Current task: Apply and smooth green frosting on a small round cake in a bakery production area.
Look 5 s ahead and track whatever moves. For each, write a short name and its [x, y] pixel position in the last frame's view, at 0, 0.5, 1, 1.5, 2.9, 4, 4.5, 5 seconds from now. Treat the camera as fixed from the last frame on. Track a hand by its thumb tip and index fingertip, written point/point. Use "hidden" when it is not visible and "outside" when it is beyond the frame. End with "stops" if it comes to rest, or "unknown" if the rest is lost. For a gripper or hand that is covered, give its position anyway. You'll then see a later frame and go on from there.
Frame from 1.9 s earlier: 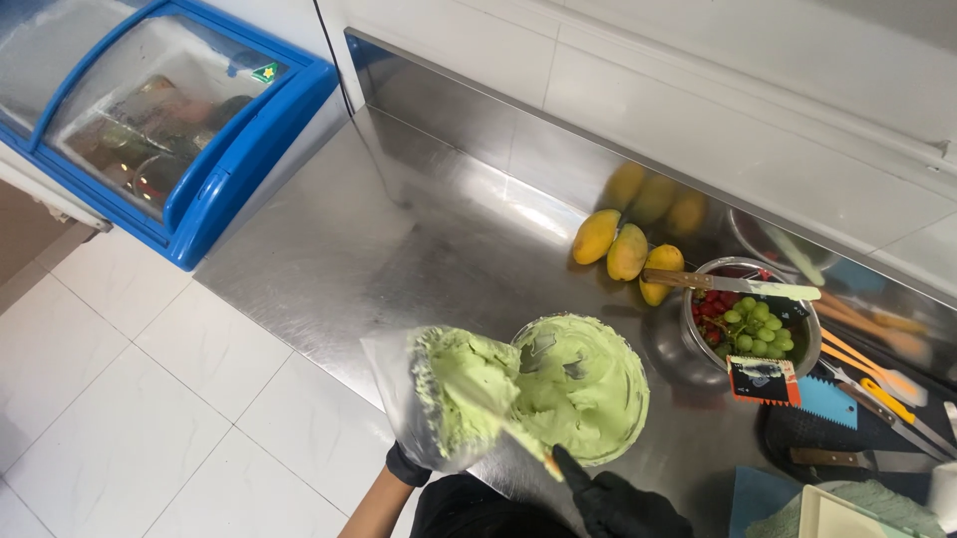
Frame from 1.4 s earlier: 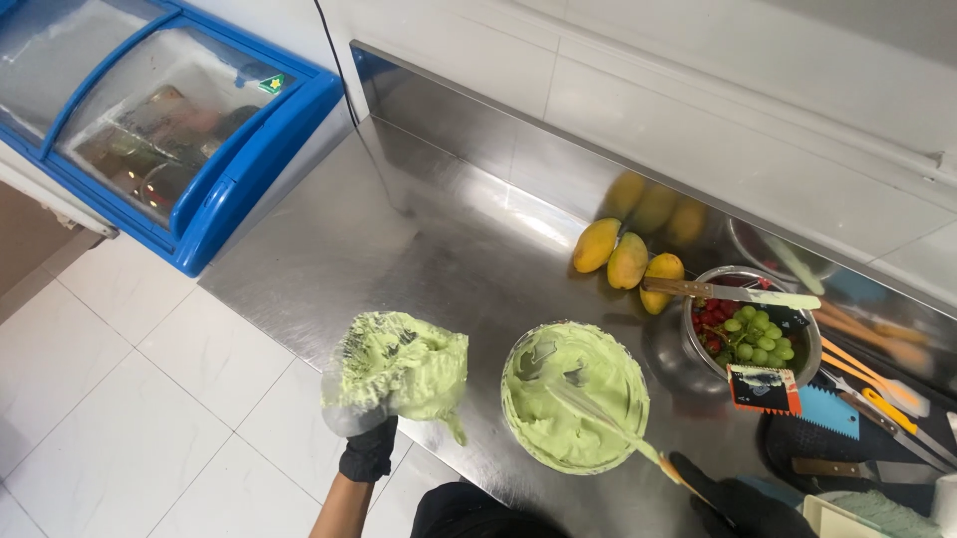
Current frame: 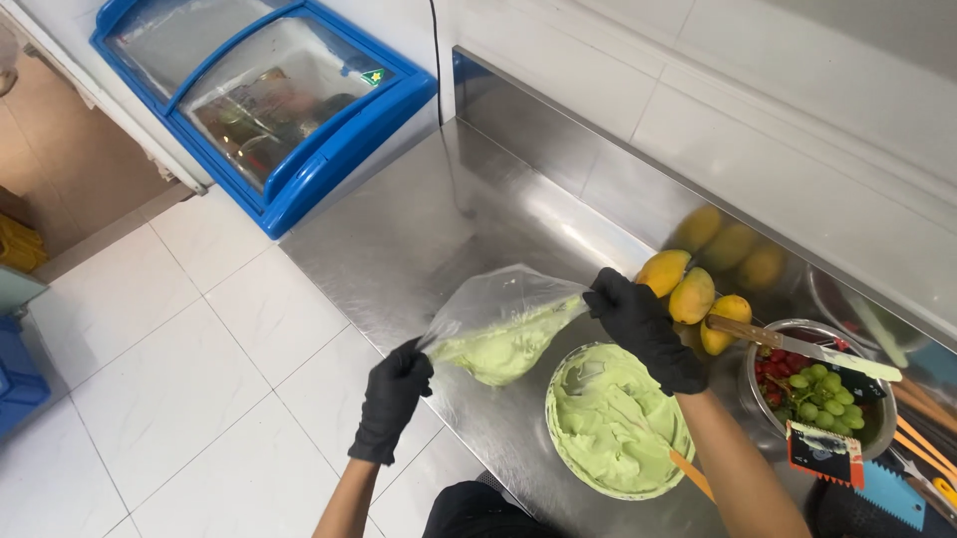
piping bag of green frosting: [501, 338] [485, 356] [541, 369] [553, 404] [556, 406] [589, 379] [614, 407] [518, 340]
left hand: [431, 362]/[435, 340] [451, 368]/[448, 336] [513, 353]/[519, 335] [556, 387]/[550, 377] [542, 401]/[554, 363] [590, 356]/[596, 337] [619, 384]/[632, 348] [496, 301]/[501, 305]
right hand: [579, 300]/[589, 300] [565, 296]/[563, 295] [552, 349]/[539, 324] [558, 387]/[543, 366] [600, 392]/[587, 361] [615, 349]/[607, 337] [608, 348]/[613, 343] [726, 485]/[711, 461]

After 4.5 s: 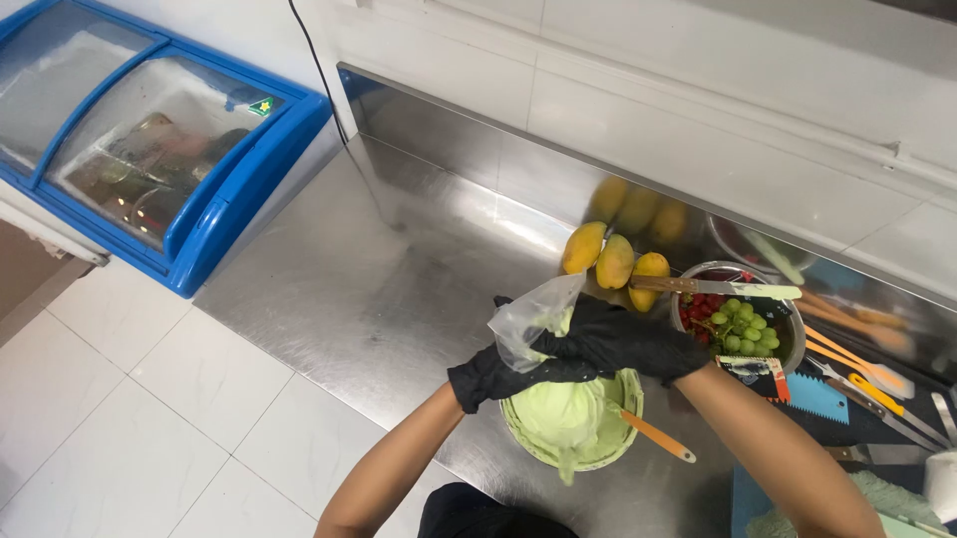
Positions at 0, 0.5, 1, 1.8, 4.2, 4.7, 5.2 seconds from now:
piping bag of green frosting: [556, 392] [457, 344] [461, 363] [439, 390] hidden hidden [317, 461]
orange-handled frosting spatula: [639, 424] [639, 424] [639, 424] [653, 503] [607, 443] stops
dark grey cloth: hidden hidden [750, 496] [750, 496] outside [666, 516] [531, 488]
left hand: [559, 368]/[566, 330] [429, 310]/[434, 314] [418, 311]/[427, 338] [397, 339]/[405, 366] unknown
right hand: [537, 336]/[546, 330] [682, 440]/[668, 420] [695, 536]/[703, 520] [668, 492]/[661, 477] outside/[727, 528] [680, 482]/[682, 457] [548, 506]/[547, 489]

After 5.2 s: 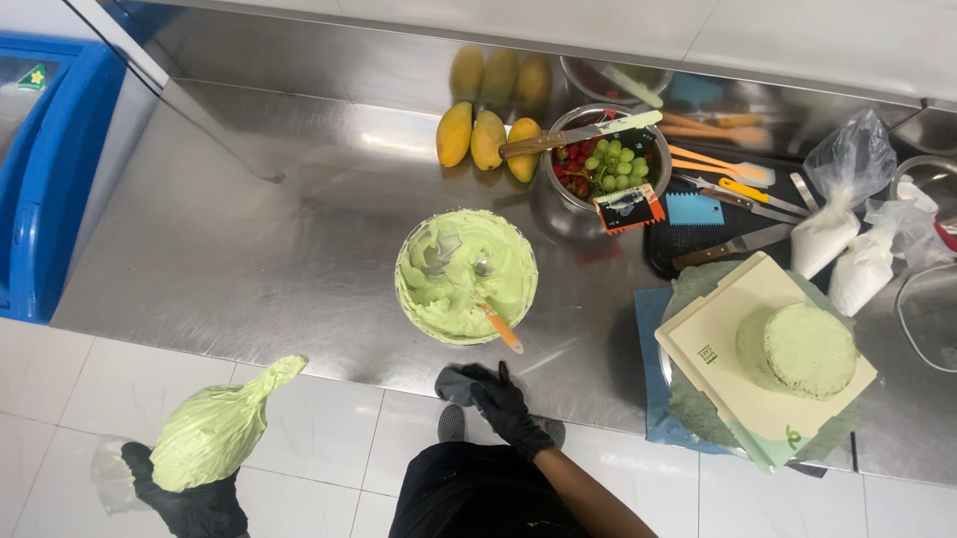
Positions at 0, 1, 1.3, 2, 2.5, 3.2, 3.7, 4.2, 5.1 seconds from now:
piping bag of green frosting: [206, 433] [234, 444] [211, 461] [192, 464] [159, 456] [223, 402] [252, 392] [369, 275] [389, 245]
dark grey cloth: [464, 384] [475, 383] [596, 350] [605, 400] [526, 392] [438, 377] [556, 383] [514, 380] [514, 380]
left hand: outside/[197, 488] [156, 458]/[228, 413] [156, 453]/[223, 411] [123, 468]/[197, 415] [77, 467]/[160, 413] [143, 414]/[198, 382] [156, 404]/[194, 393] [351, 262]/[354, 238] [406, 224]/[413, 222]
right hand: [479, 394]/[476, 380] [458, 400]/[468, 355] [576, 360]/[582, 328] [589, 405]/[617, 372] [521, 404]/[512, 375] [439, 399]/[416, 367] [564, 389]/[568, 356] [457, 308]/[446, 268] [494, 241]/[475, 212]

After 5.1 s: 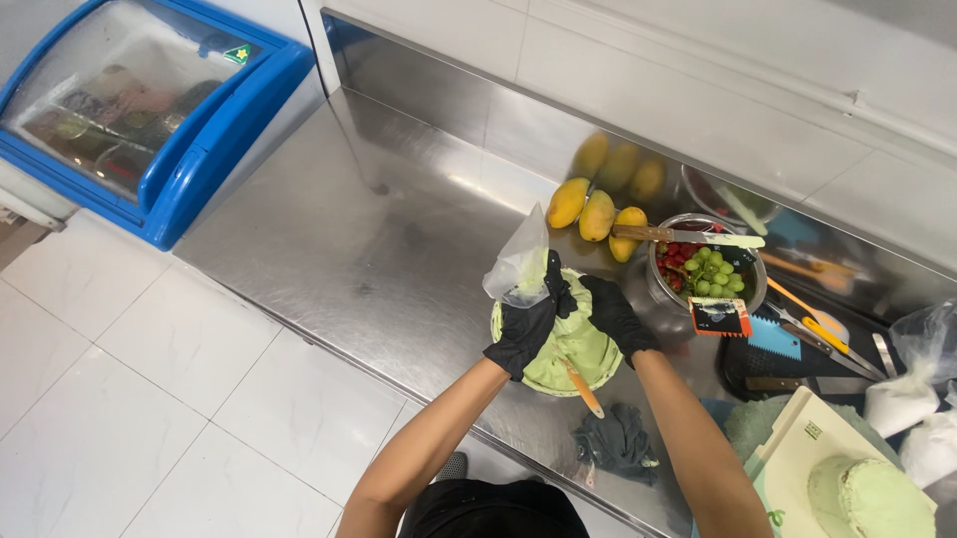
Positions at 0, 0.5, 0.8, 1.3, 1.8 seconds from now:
piping bag of green frosting: [535, 287] [477, 286] [449, 321] [449, 365] [454, 365]
dark grey cloth: [616, 444] [616, 444] [616, 444] [595, 448] [603, 453]
left hand: [558, 274]/[564, 274] [494, 277]/[506, 275] [359, 276]/[390, 311] [366, 313]/[388, 350] [369, 314]/[390, 353]
right hand: [589, 310]/[580, 279] [574, 298]/[569, 290] [647, 323]/[598, 333] [591, 412]/[588, 383] [595, 389]/[634, 367]

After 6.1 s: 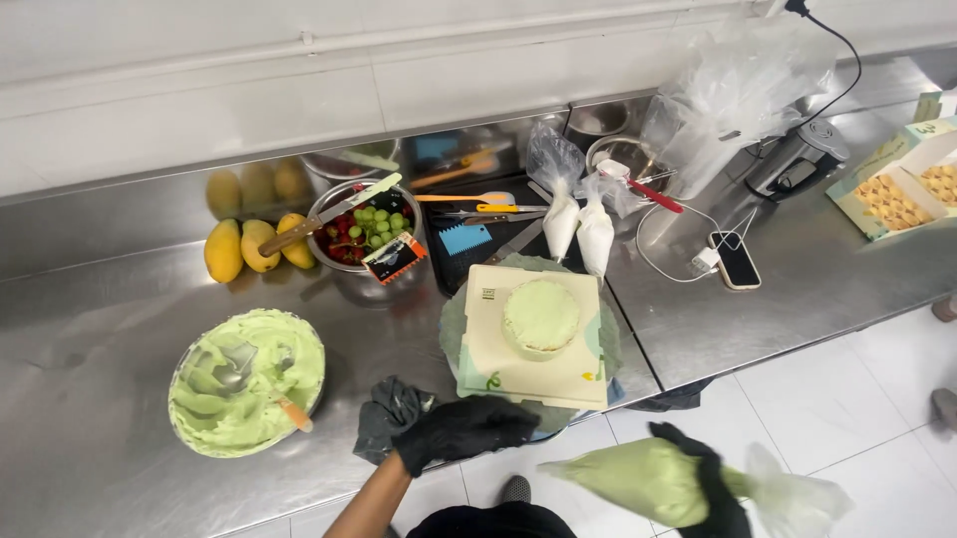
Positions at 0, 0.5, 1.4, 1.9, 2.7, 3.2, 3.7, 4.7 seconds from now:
piping bag of green frosting: [665, 481] [717, 401] [643, 410] [627, 412] [644, 407] stops
left hand: [525, 441]/[530, 423] [483, 406]/[498, 400] [447, 404]/[470, 421] [403, 370]/[442, 369] [424, 386]/[464, 387] [423, 377]/[461, 377] [421, 380]/[462, 377] [463, 394]/[478, 397]
right hand: [741, 510]/[697, 493] [778, 386]/[744, 386] [693, 394]/[660, 385] [677, 398]/[657, 398] [695, 389]/[682, 396] [707, 388]/[687, 391] [698, 385]/[692, 380] [719, 384]/[688, 384]

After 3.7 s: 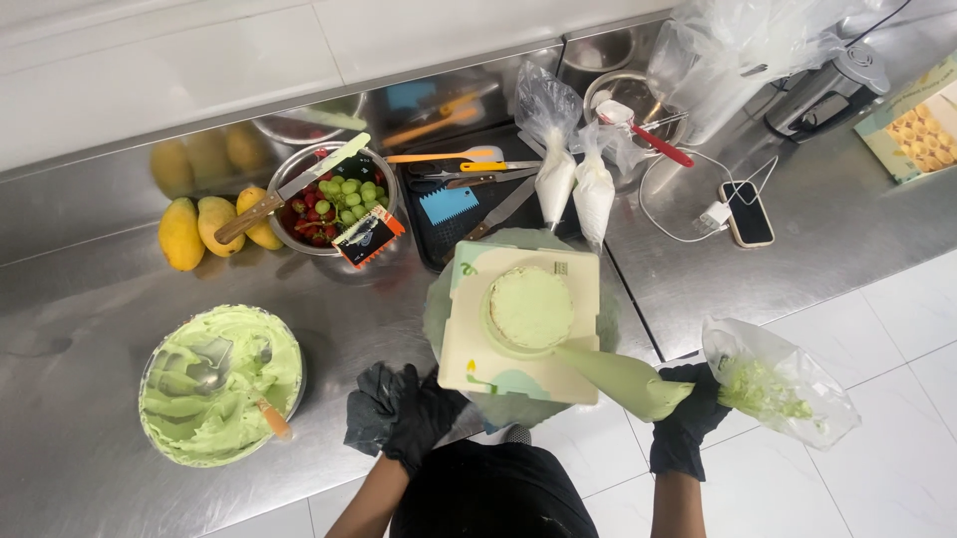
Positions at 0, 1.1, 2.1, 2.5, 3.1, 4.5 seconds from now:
piping bag of green frosting: [652, 390] [653, 387] [648, 433] [662, 399] [664, 391] [673, 388]
left hand: [411, 366]/[456, 360] [457, 381]/[474, 380] [597, 472]/[600, 470] [500, 445]/[515, 433] [413, 367]/[436, 350] [389, 350]/[438, 332]
right hand: [712, 370]/[705, 363] [735, 368]/[701, 368] [707, 414]/[669, 386] [715, 378]/[677, 370] [723, 366]/[689, 377] [743, 355]/[714, 364]

